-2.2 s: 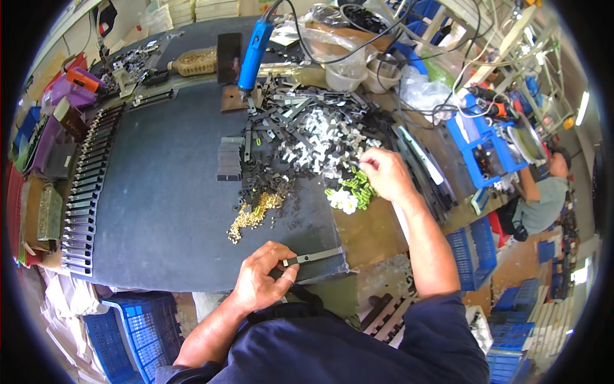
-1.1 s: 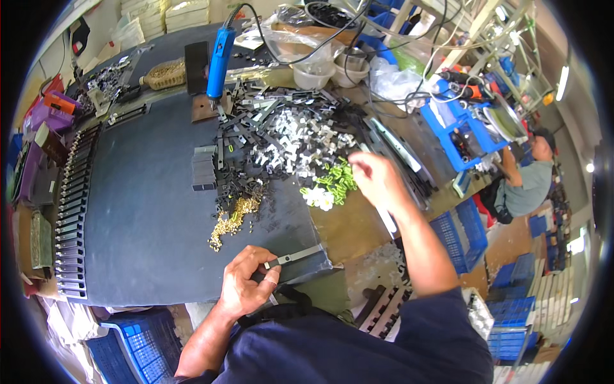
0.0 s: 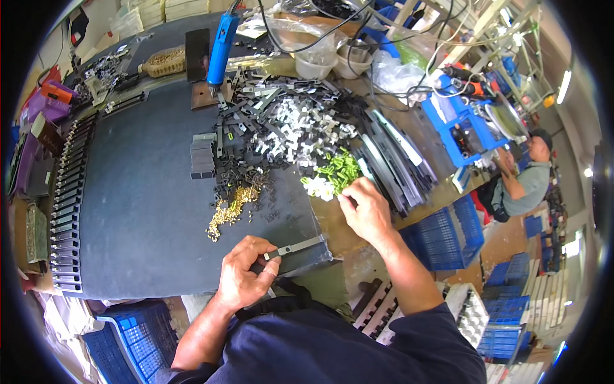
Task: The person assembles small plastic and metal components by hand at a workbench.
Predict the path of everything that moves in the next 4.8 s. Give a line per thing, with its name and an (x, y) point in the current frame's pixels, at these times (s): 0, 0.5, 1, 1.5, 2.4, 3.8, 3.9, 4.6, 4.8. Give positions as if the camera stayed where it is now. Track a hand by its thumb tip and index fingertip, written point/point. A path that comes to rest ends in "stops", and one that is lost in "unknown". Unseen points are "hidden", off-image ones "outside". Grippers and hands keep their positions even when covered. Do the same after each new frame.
flat metal strip with hole: (293, 248) (294, 249) (295, 249) (295, 249) (292, 252) (279, 246) (280, 245) (272, 251) (269, 255)
long dark metal channel: (369, 177) (369, 177) (369, 177) (369, 177) (369, 177) (372, 182) (373, 184) (348, 237) (338, 242)
small black plastic clip: hidden (346, 211) (336, 210) (335, 201) (331, 217) (315, 234) (315, 235) (310, 242) hidden
left hand: (275, 260)/(272, 250) (276, 261)/(273, 251) (278, 261)/(275, 252) (279, 262)/(276, 252) (273, 262)/(270, 258) (253, 258)/(249, 251) (255, 258)/(251, 250) (244, 262)/(243, 253) (243, 266)/(241, 257)
right hand: (342, 197)/(347, 196) (347, 220)/(347, 209) (341, 220)/(343, 215) (342, 206)/(343, 203) (334, 221)/(338, 220) (368, 192)/(379, 186) (370, 196)/(380, 191) (355, 229)/(359, 233) (346, 233)/(352, 236)

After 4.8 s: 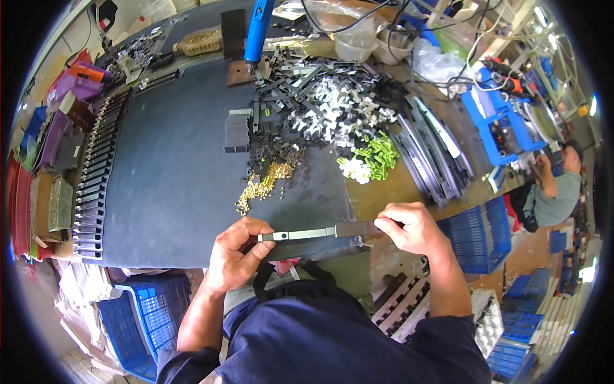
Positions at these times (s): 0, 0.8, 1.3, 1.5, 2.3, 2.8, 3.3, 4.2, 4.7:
long dark metal channel: (370, 228) (342, 229) stops
right hand: (379, 220)/(384, 223) (355, 180)/(360, 177) (356, 167)/(358, 167) (348, 173)/(350, 171) (348, 174)/(349, 172) (353, 181)/(351, 173) (353, 168)/(352, 168) (355, 184)/(355, 180) (365, 201)/(365, 196)

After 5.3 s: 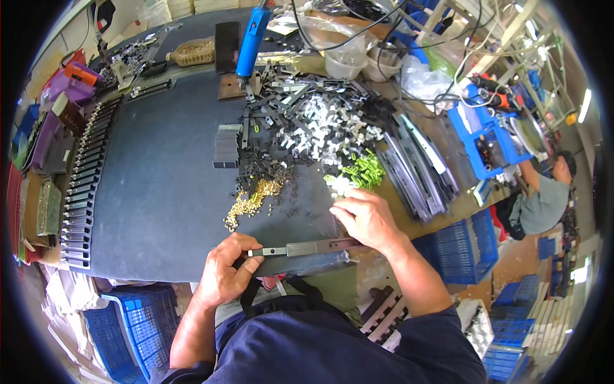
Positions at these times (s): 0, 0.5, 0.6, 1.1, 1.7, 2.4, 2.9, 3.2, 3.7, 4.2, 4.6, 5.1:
right hand: (337, 212)/(338, 204) (335, 195)/(340, 186) (334, 191)/(341, 183) (343, 187)/(339, 181) (353, 201)/(349, 195) (340, 195)/(352, 190) (358, 194)/(359, 187) (339, 199)/(340, 188) (351, 188)/(351, 181) (338, 203)/(343, 199) (345, 191)/(347, 187) (340, 192)/(344, 187)

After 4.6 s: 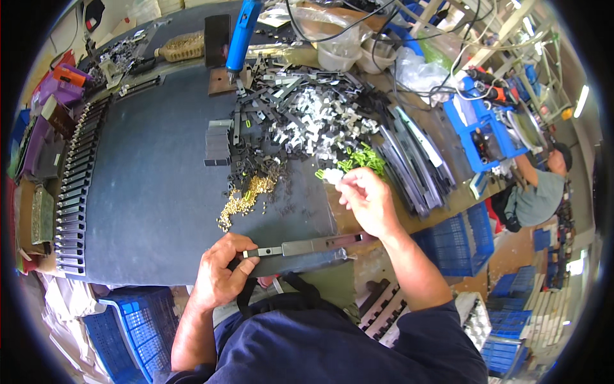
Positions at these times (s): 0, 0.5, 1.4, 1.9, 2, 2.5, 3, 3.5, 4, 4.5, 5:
right hand: (341, 187)/(343, 183) (337, 188)/(340, 182) (337, 193)/(335, 183) (336, 184)/(338, 181) (339, 182)/(342, 180) (344, 192)/(343, 183) (335, 191)/(331, 181) (338, 186)/(332, 178) (346, 191)/(339, 179) (365, 190)/(366, 187) (334, 195)/(332, 186)

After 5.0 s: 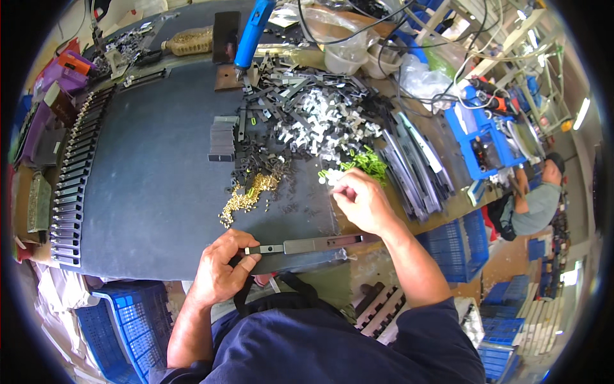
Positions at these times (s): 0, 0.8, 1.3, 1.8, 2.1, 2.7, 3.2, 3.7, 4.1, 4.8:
right hand: (336, 195)/(334, 186) (343, 218)/(340, 209) (343, 247)/(336, 213) (348, 244)/(346, 220) (335, 256)/(338, 238) (324, 179)/(323, 176) (346, 230)/(344, 225) (343, 248)/(338, 245) (347, 250)/(340, 249) (350, 250)/(339, 247)

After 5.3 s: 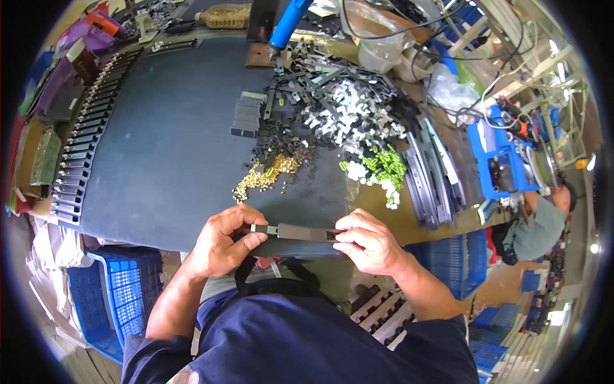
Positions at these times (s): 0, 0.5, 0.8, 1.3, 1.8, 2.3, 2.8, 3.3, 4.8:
flat metal strip with hole: (272, 230) (264, 220) (266, 219) hidden hidden hidden hidden hidden hidden
long dark metal channel: (322, 234) (309, 227) (309, 227) (314, 220) (304, 209) (336, 173) (350, 203) (318, 234) (302, 221)
short dark rectangular sleeve: hidden hidden hidden hidden (239, 134) (248, 133) (265, 185) (290, 251) (152, 189)
left hand: (264, 238)/(263, 227) (271, 229)/(273, 218) (276, 231)/(276, 222) (282, 217)/(282, 210) (281, 217)/(264, 158) (249, 140)/(247, 122) (265, 163)/(266, 161) (287, 264)/(291, 240) (162, 197)/(154, 179)
right hand: (338, 245)/(343, 241) (324, 240)/(323, 229) (325, 240)/(321, 230) (330, 241)/(332, 227) (322, 221)/(332, 233) (344, 203)/(345, 202) (326, 223)/(330, 218) (298, 252)/(311, 261) (306, 235)/(306, 221)

